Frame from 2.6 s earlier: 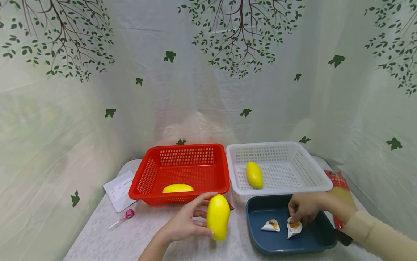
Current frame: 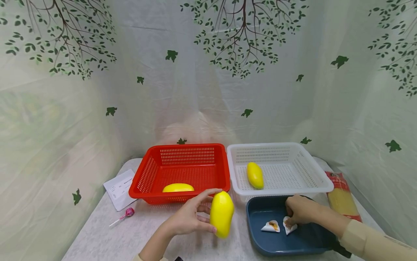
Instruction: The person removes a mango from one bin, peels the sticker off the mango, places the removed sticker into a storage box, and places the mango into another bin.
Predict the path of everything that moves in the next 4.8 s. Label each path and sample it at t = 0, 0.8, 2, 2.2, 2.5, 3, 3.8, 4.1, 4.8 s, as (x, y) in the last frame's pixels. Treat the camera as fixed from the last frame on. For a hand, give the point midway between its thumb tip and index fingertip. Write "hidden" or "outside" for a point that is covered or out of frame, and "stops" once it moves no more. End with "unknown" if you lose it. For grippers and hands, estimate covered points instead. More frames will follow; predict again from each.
plain yellow mango: (222, 214) (222, 201) (229, 166) (235, 161) (243, 155) (253, 152) (278, 159) (280, 163) (278, 169)
left hand: (214, 207) (215, 195) (223, 161) (229, 157) (237, 150) (249, 148) (272, 154) (274, 158) (272, 164)
right hand: (281, 220) (283, 195) (313, 165) (314, 167) stops

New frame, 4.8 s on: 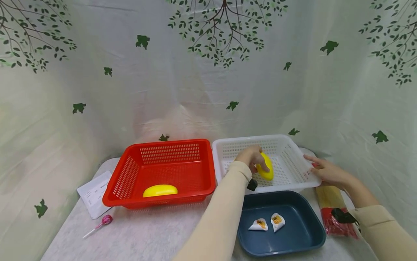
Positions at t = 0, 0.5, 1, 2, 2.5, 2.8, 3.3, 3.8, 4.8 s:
plain yellow mango: (265, 166) (259, 168) (252, 168) (252, 169) (252, 169) (253, 169) (248, 171) stops
left hand: (259, 161) (252, 162) (246, 164) (245, 167) (245, 167) (246, 166) (246, 160) (243, 154) (212, 150)
right hand: (301, 164) (301, 163) (301, 163) (301, 164) (301, 164) (301, 164) (301, 164) (301, 161) (286, 153)

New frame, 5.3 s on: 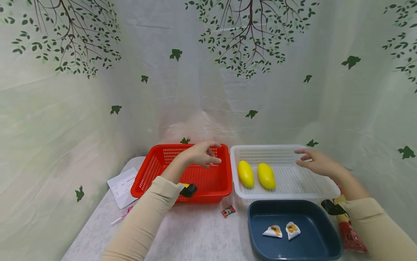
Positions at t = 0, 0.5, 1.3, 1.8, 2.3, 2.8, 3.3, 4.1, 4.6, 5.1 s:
left hand: (215, 155) (198, 159) (163, 164) (143, 169) (136, 176) (134, 182) (134, 184) stops
right hand: (289, 158) (272, 157) (240, 159) (224, 161) (209, 162) (183, 168) (167, 174) (163, 182) (163, 186) (164, 187)

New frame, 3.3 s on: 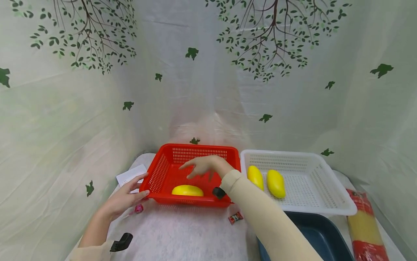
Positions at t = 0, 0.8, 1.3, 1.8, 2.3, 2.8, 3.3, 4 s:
yellow mango with a label: (188, 191) (188, 191) (188, 191) (188, 191) (189, 190) (192, 191) (193, 191) (197, 187)
right hand: (177, 175) (172, 183) (172, 188) (174, 189) (174, 188) (176, 191) (176, 190) (180, 183)

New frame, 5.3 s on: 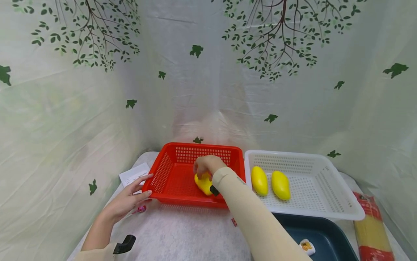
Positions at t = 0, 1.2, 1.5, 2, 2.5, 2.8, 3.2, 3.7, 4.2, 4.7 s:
yellow mango with a label: (205, 183) (209, 181) (207, 180) (204, 176) (203, 172) (203, 170) (203, 170) (205, 169) (206, 172) (209, 180)
right hand: (192, 176) (194, 179) (192, 176) (191, 172) (191, 167) (192, 165) (193, 162) (195, 163) (198, 165) (201, 171)

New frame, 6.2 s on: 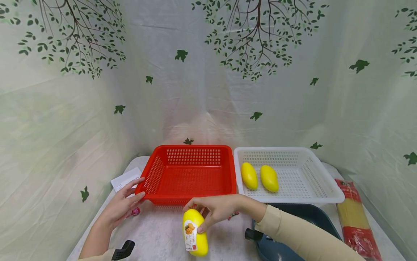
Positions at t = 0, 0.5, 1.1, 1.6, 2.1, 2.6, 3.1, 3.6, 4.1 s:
yellow mango with a label: (195, 233) (194, 243) (195, 242) (198, 242) (203, 239) stops
left hand: (139, 185) (139, 185) (139, 185) (139, 187) (140, 196) (143, 206) (174, 222) (185, 220) (191, 219)
right hand: (186, 220) (184, 230) (187, 231) (191, 229) (195, 226) (199, 223) (197, 226) (196, 230) (198, 230)

